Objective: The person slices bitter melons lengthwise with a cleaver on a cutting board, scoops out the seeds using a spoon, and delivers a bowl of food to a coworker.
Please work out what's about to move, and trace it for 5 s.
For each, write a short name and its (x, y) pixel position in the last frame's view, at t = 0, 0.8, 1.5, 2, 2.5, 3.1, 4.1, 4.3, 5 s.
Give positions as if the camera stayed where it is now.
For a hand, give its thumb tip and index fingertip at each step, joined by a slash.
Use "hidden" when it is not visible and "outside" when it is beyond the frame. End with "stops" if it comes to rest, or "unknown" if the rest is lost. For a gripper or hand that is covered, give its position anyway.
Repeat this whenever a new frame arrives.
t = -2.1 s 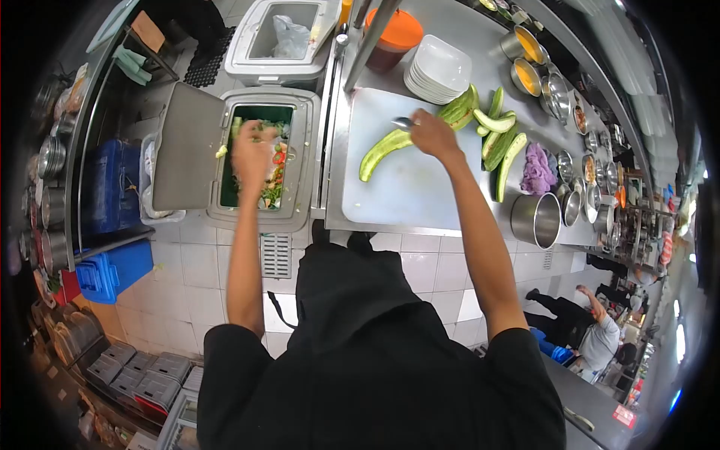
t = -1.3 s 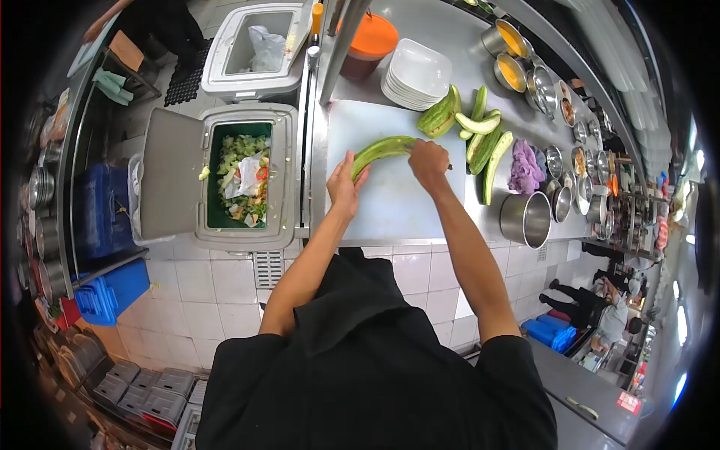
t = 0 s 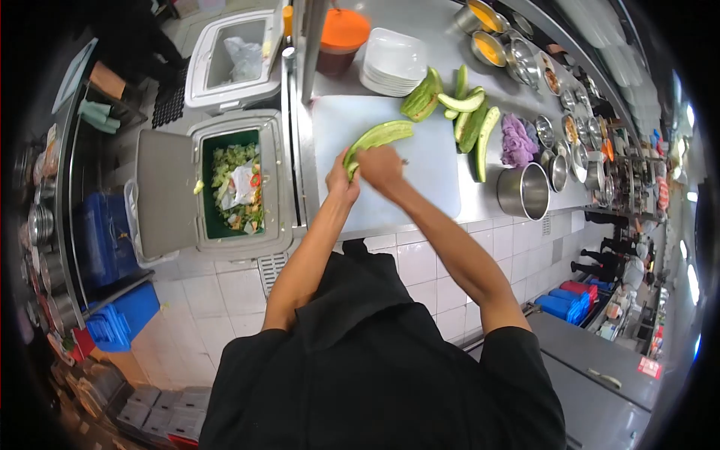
metal spoon: hidden (334, 177) (389, 200) (436, 157) stops
slender curved bitter melon half: (376, 136) (386, 148) stops
white paper bowl of orange-red food: hidden hidden hidden (549, 67) (549, 67) hidden hidden hidden (594, 131)
left hand: (345, 148)/(350, 148) (311, 166)/(303, 152) (348, 149)/(340, 133) (394, 123)/(390, 121) (489, 159)/(485, 157) (516, 143)/(512, 134) (527, 291)/(525, 297) (523, 279)/(522, 284) (491, 252)/(483, 256)
right hand: (361, 159)/(365, 160) (338, 180)/(334, 181) (389, 214)/(385, 202) (435, 181)/(444, 167) (514, 267)/(511, 264) (589, 208)/(586, 207) (537, 71)/(531, 67) (542, 73)/(537, 70) (590, 131)/(586, 126)

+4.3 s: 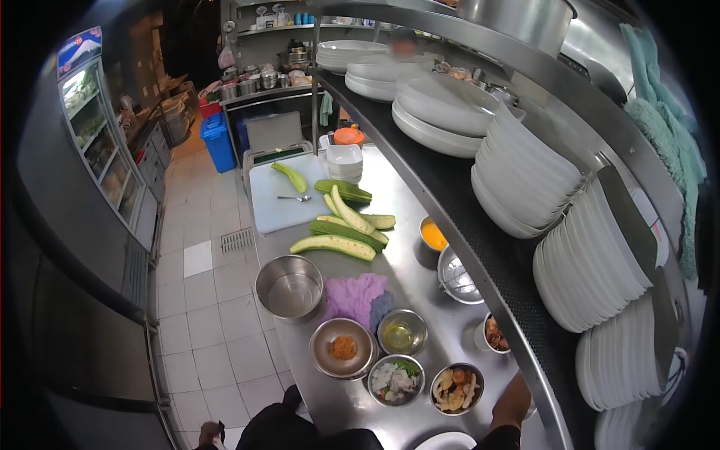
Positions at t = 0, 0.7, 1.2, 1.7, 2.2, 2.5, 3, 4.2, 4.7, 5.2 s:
white paper bowl of orange-red food: hidden (502, 430) outside hidden hidden hidden hidden hidden hidden hidden
left hand: (225, 423)/(219, 425) (247, 354)/(245, 353) (263, 383)/(261, 381) outside outside unknown
right hand: (524, 350)/(526, 349) (507, 440)/(511, 433) outside unknown

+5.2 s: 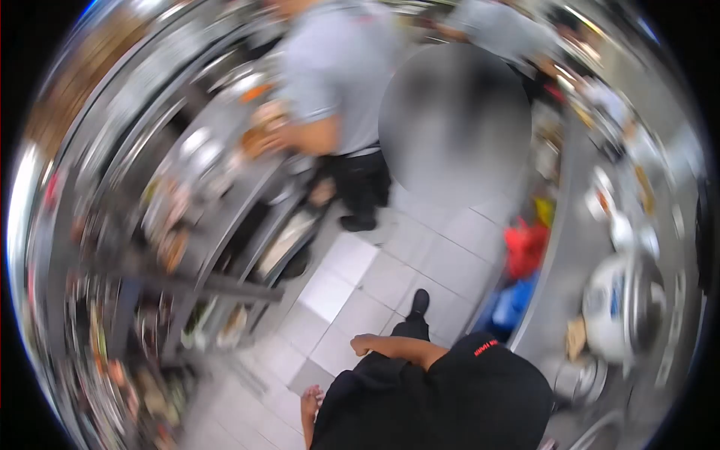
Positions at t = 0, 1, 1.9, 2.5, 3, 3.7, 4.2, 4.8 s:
left hand: (313, 386)/(318, 384) outside outside outside outside outside unknown
right hand: (361, 349)/(361, 349) (210, 422)/(210, 416) (61, 393)/(62, 389) unknown

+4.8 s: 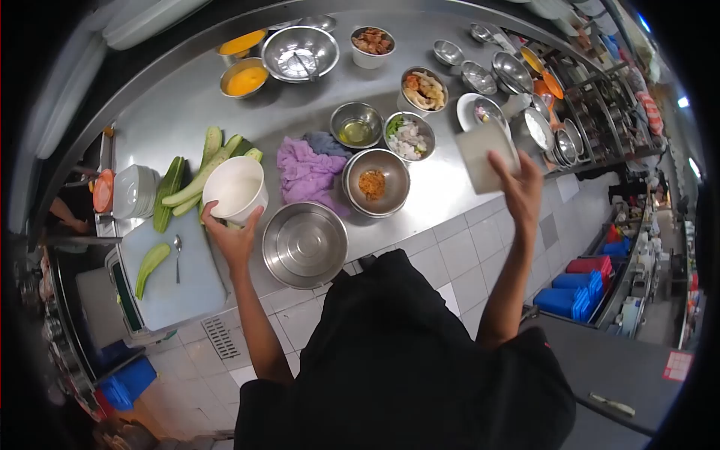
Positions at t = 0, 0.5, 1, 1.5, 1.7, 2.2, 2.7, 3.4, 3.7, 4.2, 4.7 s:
metal spoon: (178, 256) (178, 256) (178, 256) (178, 256) (178, 256) (178, 256) (178, 256) (189, 255) (194, 254) (221, 247) (227, 263)
slender curved bitter melon half: (151, 265) (151, 265) (151, 265) (151, 265) (151, 265) (151, 265) (151, 265) (151, 265) (150, 260) (152, 203) (193, 147)
empty white paper bowl: (235, 190) (256, 193) stops
empty white paper bowl: (488, 155) (444, 210) (471, 213) (471, 213) (471, 213) (471, 213) (471, 213) (471, 213) (471, 213) hidden hidden
steel bowl with orange minced food: (376, 181) (376, 181) (376, 179) (397, 176) (394, 177) (394, 171) stops
left hand: (260, 206)/(220, 196) (280, 197)/(274, 189) (348, 170)/(355, 165) (362, 172)/(361, 166) (361, 176)/(359, 164) (218, 259)/(209, 247) (154, 301)/(141, 295) (194, 186)/(189, 166) (146, 247)/(137, 236) (149, 207)/(140, 192) (179, 164)/(173, 164)
right hand: (489, 150)/(492, 150) (457, 206)/(453, 197) (449, 225)/(445, 219) (422, 201)/(422, 188) (422, 195)/(422, 182) (343, 271)/(341, 274) outside (173, 260)/(181, 255) (191, 257)/(198, 256) (221, 256)/(222, 254) (225, 269)/(230, 266)

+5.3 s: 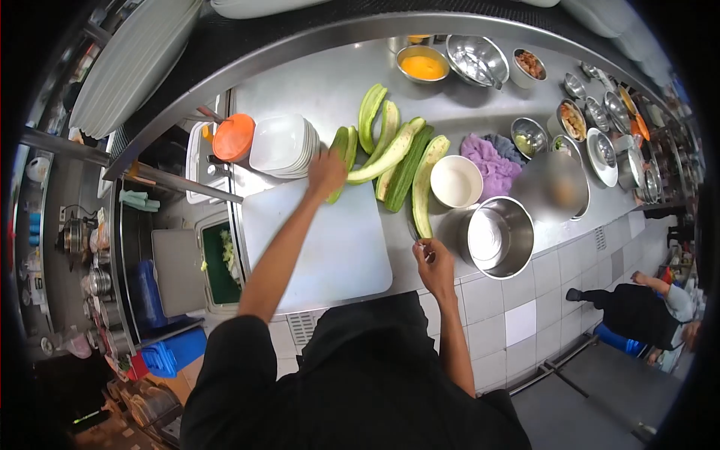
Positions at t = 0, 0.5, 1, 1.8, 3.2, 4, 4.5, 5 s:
metal spoon: (417, 236) (379, 259) (285, 221) (284, 226) (270, 253) (281, 224) (281, 239) (282, 256)
broad bitter melon half: (338, 157) (322, 184) (276, 252) (279, 245) (292, 207) (279, 211) (287, 213) (283, 222)
left hand: (342, 164)/(333, 154) (319, 202)/(304, 196) (253, 264)/(276, 255) (262, 252)/(279, 246) (266, 219)/(282, 214) (261, 229)/(270, 227) (266, 226)/(273, 223) (257, 229)/(269, 223)
right hand: (417, 242)/(421, 242) (379, 261)/(381, 266) (290, 221)/(292, 216) (288, 231)/(292, 226) (276, 252)/(280, 249) (289, 221)/(292, 219) (285, 249)/(286, 241) (285, 254)/(289, 253)

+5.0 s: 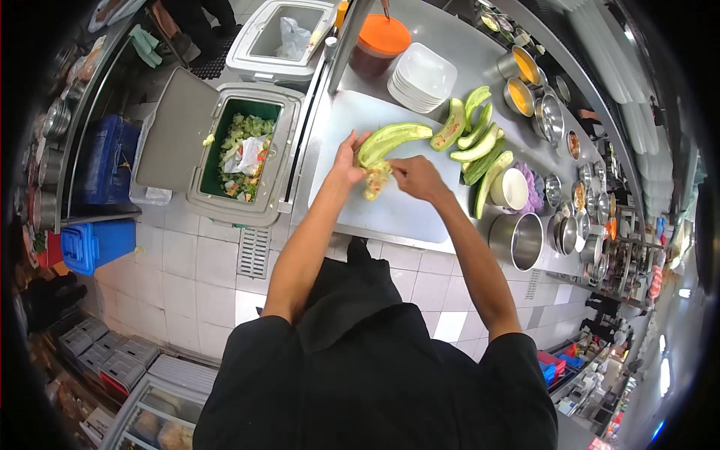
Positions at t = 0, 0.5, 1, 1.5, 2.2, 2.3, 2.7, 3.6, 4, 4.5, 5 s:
metal spoon: (390, 169) (402, 148) (413, 131) hidden hidden hidden (366, 164) (451, 204) (399, 128) (414, 163) (392, 159)
broad bitter melon half: (390, 137) (389, 133) (385, 129) (388, 130) (403, 121) (410, 123) (380, 134) (380, 134) (368, 136) (397, 151) (390, 144)
clump of yellowish melon seeds and pulp: (377, 180) (377, 180) (377, 180) (377, 180) (377, 180) (377, 180) (377, 180) (315, 163) hidden hidden hidden
left hand: (360, 128)/(373, 130) (371, 123)/(378, 124) (365, 115)/(373, 121) (371, 121)/(376, 121) (362, 123)/(373, 125) (360, 121)/(373, 123) (366, 161)/(367, 145) (309, 162)/(309, 154) (406, 245)/(410, 222) (339, 154)/(332, 152) (371, 156)/(384, 160)
right hand: (397, 169)/(397, 169) (423, 133)/(426, 125) (409, 138)/(426, 130) (400, 114)/(397, 106) (370, 133)/(369, 129) (372, 133)/(372, 129) (380, 168)/(378, 173) (451, 210)/(454, 203) (392, 136)/(400, 119) (399, 161)/(403, 165) (402, 160)/(404, 161)

